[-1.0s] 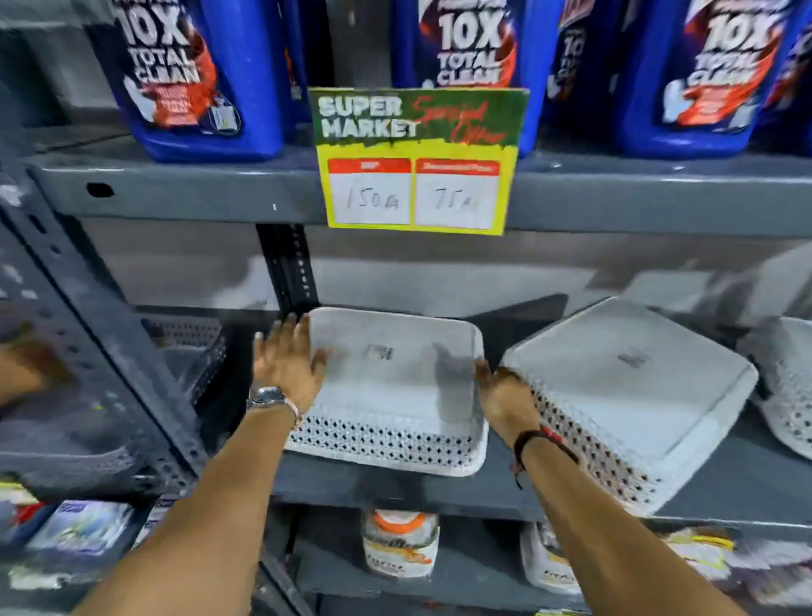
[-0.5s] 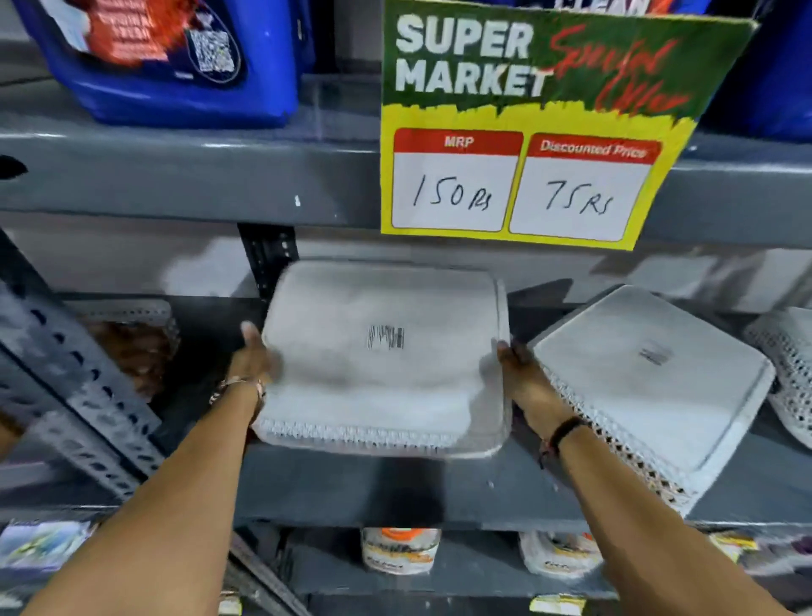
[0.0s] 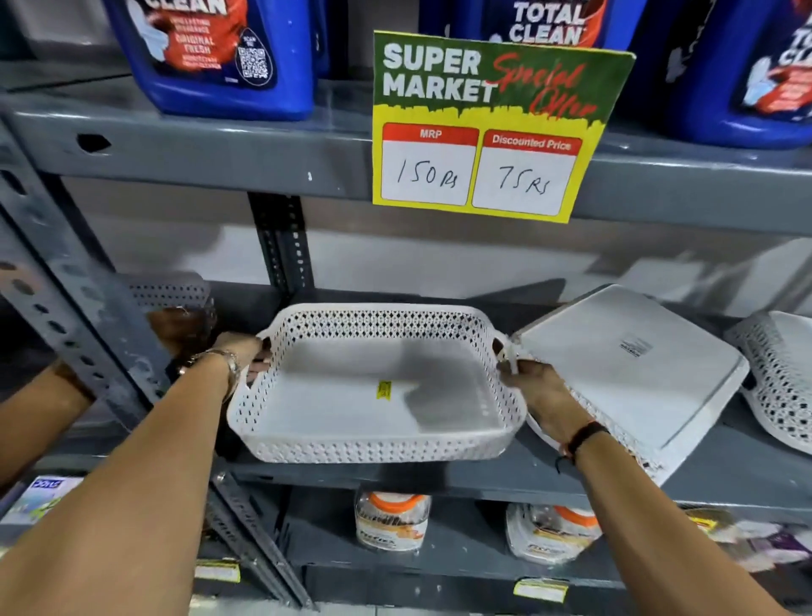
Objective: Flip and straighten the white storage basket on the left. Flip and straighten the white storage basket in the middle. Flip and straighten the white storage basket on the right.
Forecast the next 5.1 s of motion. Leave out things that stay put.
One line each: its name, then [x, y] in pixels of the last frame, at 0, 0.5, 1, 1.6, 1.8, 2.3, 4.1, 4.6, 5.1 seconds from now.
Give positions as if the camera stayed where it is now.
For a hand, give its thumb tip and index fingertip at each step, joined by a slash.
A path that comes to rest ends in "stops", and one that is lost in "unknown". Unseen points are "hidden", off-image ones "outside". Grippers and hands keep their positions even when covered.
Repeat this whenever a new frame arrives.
white perforated storage basket: [378, 385] [383, 380] [495, 375] stops
white perforated storage basket: [632, 375] [632, 375] [635, 385] [665, 329] [721, 317] [651, 391] [659, 398] stops
white perforated storage basket: [779, 375] [779, 375] [779, 375] [779, 375] [779, 375] [779, 375] outside outside outside
left hand: [256, 339]/[270, 347] [287, 338]/[272, 338] [560, 359]/[524, 387] [520, 284]/[508, 307] [529, 269]/[574, 285] [543, 341]/[526, 347] [788, 367]/[801, 381] [783, 356]/[750, 353] [560, 357]/[519, 322]
right hand: [498, 376]/[491, 371] [498, 367]/[520, 352] [710, 297]/[697, 307] [799, 268]/[744, 293] outside/[810, 285] [768, 410]/[740, 384] unknown

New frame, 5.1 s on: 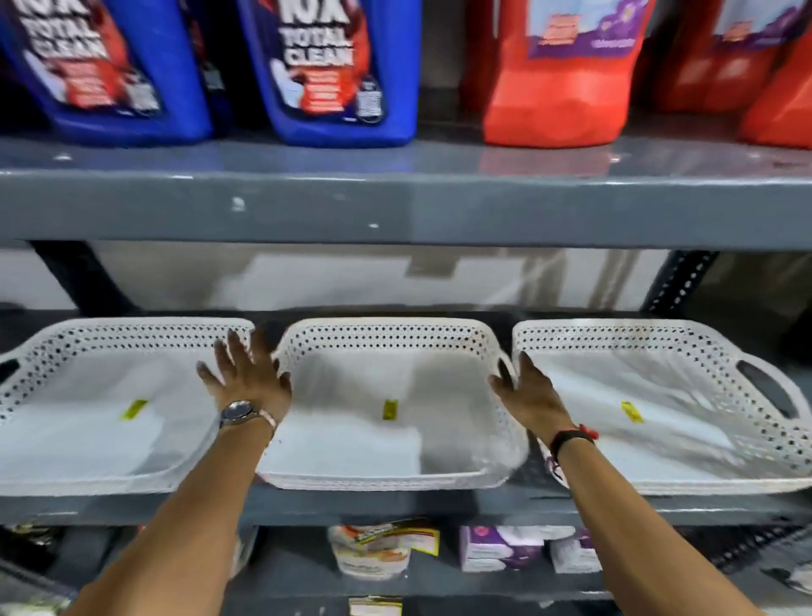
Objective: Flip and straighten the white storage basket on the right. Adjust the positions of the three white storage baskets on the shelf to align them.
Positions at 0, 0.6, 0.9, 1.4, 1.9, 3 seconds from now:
white perforated storage basket: [391, 403] [388, 406] [390, 401] [391, 378] [390, 404] [390, 412]
left hand: [285, 368]/[247, 334] [269, 382]/[261, 362] [264, 384]/[262, 344] [274, 366]/[273, 329] [266, 385]/[266, 345] [262, 395]/[263, 352]
right hand: [493, 372]/[520, 351] [509, 381]/[516, 347] [517, 383]/[512, 342] [517, 362]/[504, 324] [523, 383]/[510, 343] [526, 393]/[512, 349]

